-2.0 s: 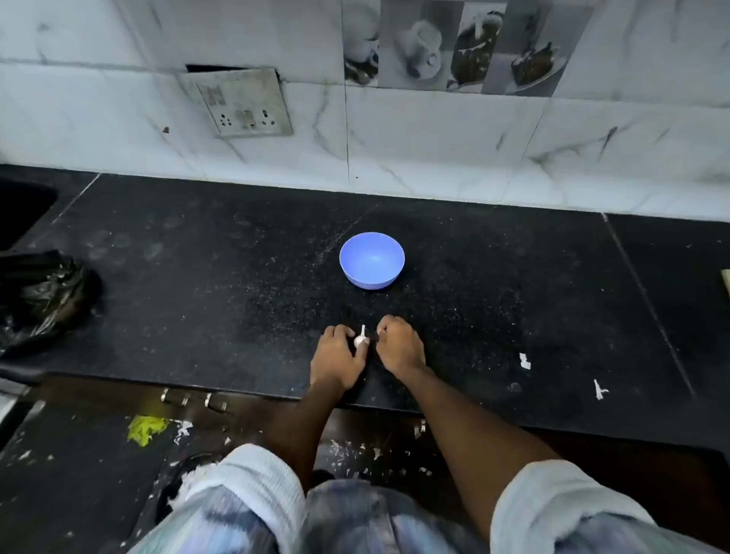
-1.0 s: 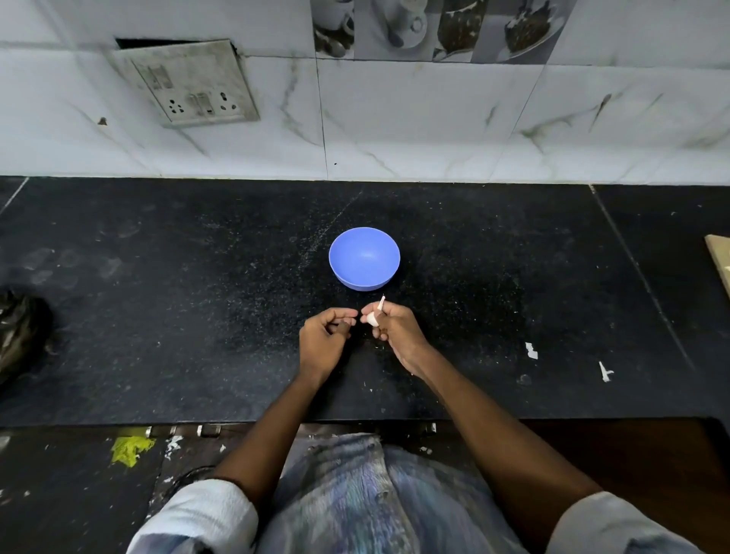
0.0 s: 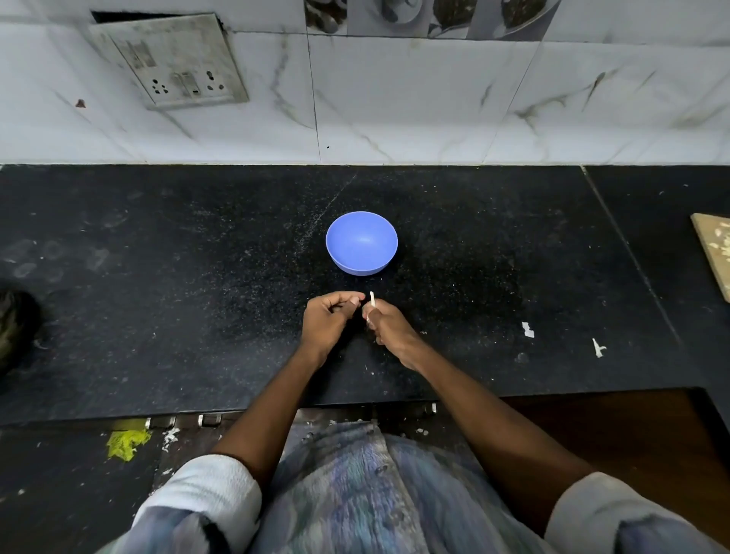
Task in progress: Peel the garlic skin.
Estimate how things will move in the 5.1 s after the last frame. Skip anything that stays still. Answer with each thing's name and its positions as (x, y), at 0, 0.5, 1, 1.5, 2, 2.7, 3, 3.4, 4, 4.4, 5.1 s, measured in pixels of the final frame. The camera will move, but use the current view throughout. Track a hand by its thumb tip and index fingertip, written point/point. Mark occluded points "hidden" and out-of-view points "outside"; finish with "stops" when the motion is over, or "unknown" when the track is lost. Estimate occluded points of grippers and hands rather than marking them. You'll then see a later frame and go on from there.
small white garlic bulb with stem: (371, 311) (369, 313) (367, 311) (374, 306) (361, 311) (365, 311) (370, 310) (369, 313) (352, 317) (353, 317) (366, 307)
left hand: (355, 302)/(363, 298) (362, 313)/(362, 303) (351, 311)/(358, 307) (344, 306)/(352, 296) (363, 316)/(363, 303) (339, 308)/(345, 304) (343, 304)/(348, 300) (364, 315)/(365, 302) (355, 323)/(350, 316) (341, 313)/(346, 313) (344, 307)/(349, 302)
right hand: (369, 311)/(361, 318) (367, 313)/(355, 311) (364, 315)/(357, 307) (371, 310)/(364, 308) (368, 298)/(345, 307) (360, 314)/(353, 307) (368, 314)/(357, 307) (370, 284)/(351, 304) (356, 321)/(348, 315) (352, 317)/(342, 315) (358, 304)/(356, 311)

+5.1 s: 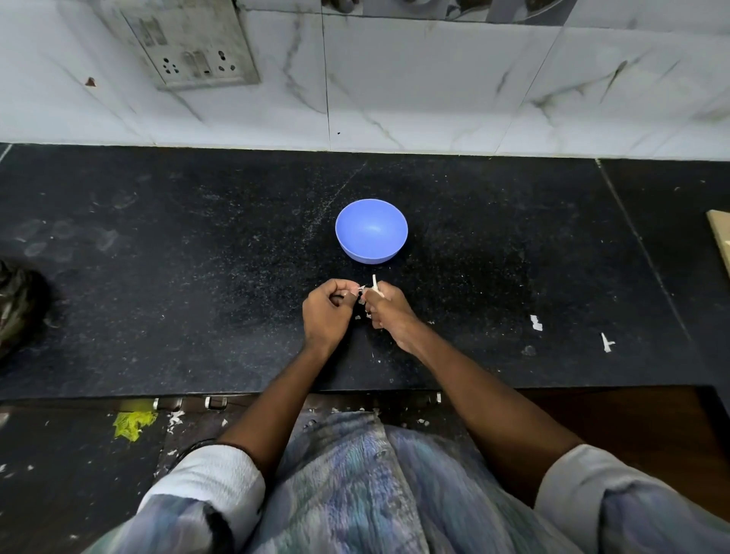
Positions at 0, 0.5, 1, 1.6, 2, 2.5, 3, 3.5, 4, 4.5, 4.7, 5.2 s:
small white garlic bulb with stem: (374, 295) (370, 308) (363, 300) (376, 298) (376, 294) (368, 300) (367, 308) (359, 297) (360, 298) (368, 296) (381, 296) (391, 293)
left hand: (353, 294)/(357, 290) (364, 302)/(363, 298) (351, 298)/(356, 297) (347, 296)/(357, 292) (365, 298)/(364, 289) (371, 305)/(367, 295) (361, 302)/(362, 296) (347, 292)/(355, 290) (349, 295)/(355, 296) (350, 302)/(360, 295) (360, 296)/(362, 297) (360, 297)/(367, 297)
right hand: (367, 292)/(364, 299) (378, 276)/(354, 295) (359, 307)/(352, 300) (376, 300)/(367, 297) (370, 289)/(359, 290) (381, 275)/(355, 289) (378, 275)/(350, 291) (358, 300)/(355, 292) (357, 304)/(356, 296) (369, 303)/(363, 292) (372, 298)/(369, 290) (378, 285)/(372, 288)

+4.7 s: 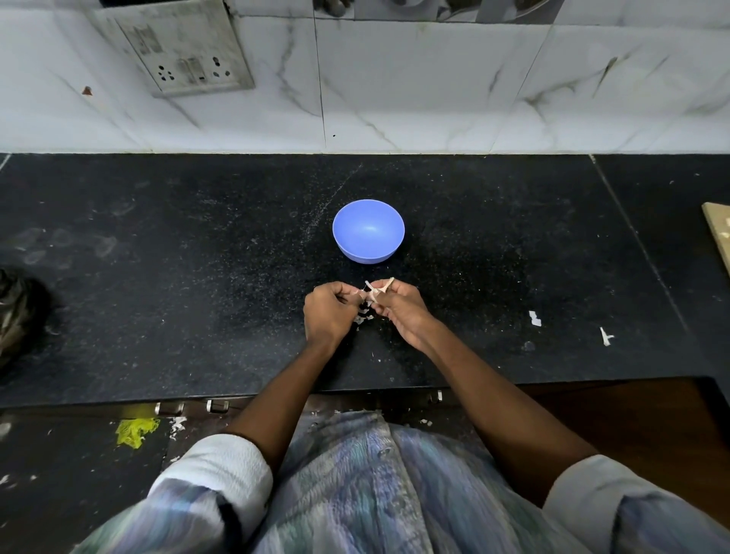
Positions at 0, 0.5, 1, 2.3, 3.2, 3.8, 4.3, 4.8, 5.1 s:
small white garlic bulb with stem: (380, 295) (389, 291) (374, 293) (317, 288) (368, 289) (368, 296) (364, 302) (361, 297) (360, 303)
left hand: (358, 296)/(360, 296) (359, 296)/(365, 296) (383, 310)/(374, 287) (320, 294)/(316, 281) (367, 297)/(360, 285) (363, 299)/(362, 293) (356, 307)/(362, 303) (337, 304)/(344, 299) (355, 303)/(352, 302)
right hand: (371, 297)/(368, 290) (376, 284)/(370, 287) (382, 290)/(376, 287) (352, 296)/(348, 281) (373, 288)/(365, 281) (366, 298)/(363, 289) (362, 304)/(361, 294) (366, 298)/(360, 291) (359, 306)/(358, 298)

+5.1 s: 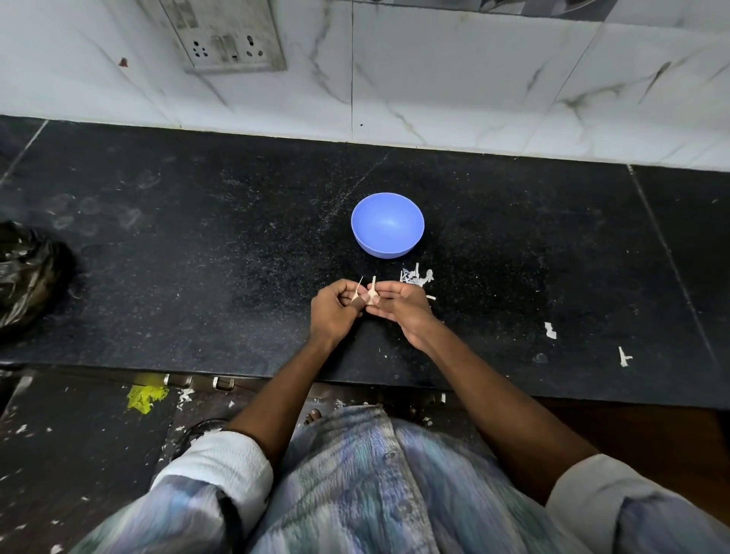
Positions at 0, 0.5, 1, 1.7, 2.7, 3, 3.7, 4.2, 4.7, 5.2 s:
left hand: (366, 297)/(364, 296) (365, 292)/(365, 291) (349, 288)/(355, 287) (361, 288)/(365, 288) (364, 288)/(363, 288) (356, 294)/(369, 288) (362, 293)/(364, 289) (361, 282)/(362, 286) (373, 284)/(367, 282) (358, 290)/(369, 284)
right hand: (370, 300)/(370, 291) (372, 298)/(372, 288) (374, 291)/(373, 284) (373, 294)/(372, 288) (371, 295)/(370, 288) (373, 293)/(373, 285) (377, 295)/(373, 284) (378, 293)/(375, 284) (373, 289)/(372, 282) (378, 287)/(375, 280)

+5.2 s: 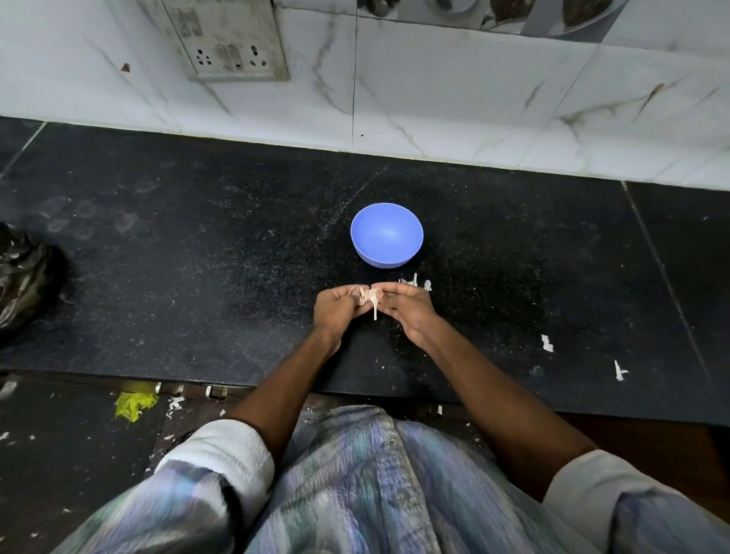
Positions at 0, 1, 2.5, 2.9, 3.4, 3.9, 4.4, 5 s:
garlic clove with long thin tip: (352, 296) (346, 298) (319, 281) stops
small garlic clove: (362, 299) (352, 297) (311, 299) stops
left hand: (357, 299)/(368, 294) (372, 296)/(368, 295) (370, 295)/(368, 285) (373, 295)/(372, 289) (377, 300)/(377, 295) (373, 297)/(372, 292) (370, 293)/(372, 287) (366, 291)/(369, 286)

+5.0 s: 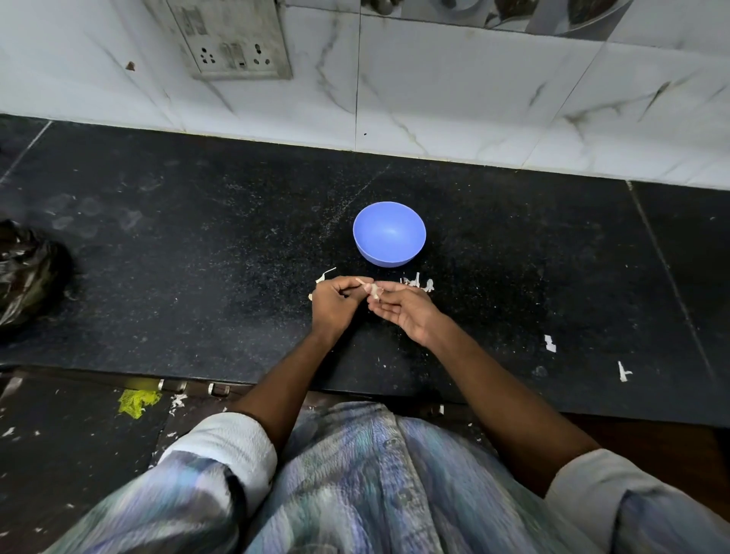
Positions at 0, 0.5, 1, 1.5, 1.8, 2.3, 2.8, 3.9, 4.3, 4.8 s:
left hand: (368, 290)/(371, 284) (373, 292)/(376, 282) (373, 287)/(372, 279) (376, 290)/(380, 287) (374, 279)/(373, 291) (380, 287)/(383, 282) (374, 285)/(377, 282) (392, 312)/(385, 296) (384, 305)/(387, 300) (374, 298)/(380, 297)
right hand: (376, 296)/(372, 289) (375, 294)/(368, 298) (376, 289)/(370, 299) (378, 302)/(370, 307) (374, 296)/(370, 311) (381, 294)/(374, 305) (388, 296)/(389, 311) (389, 294)/(387, 296) (389, 292)/(391, 300) (391, 290)/(388, 289)

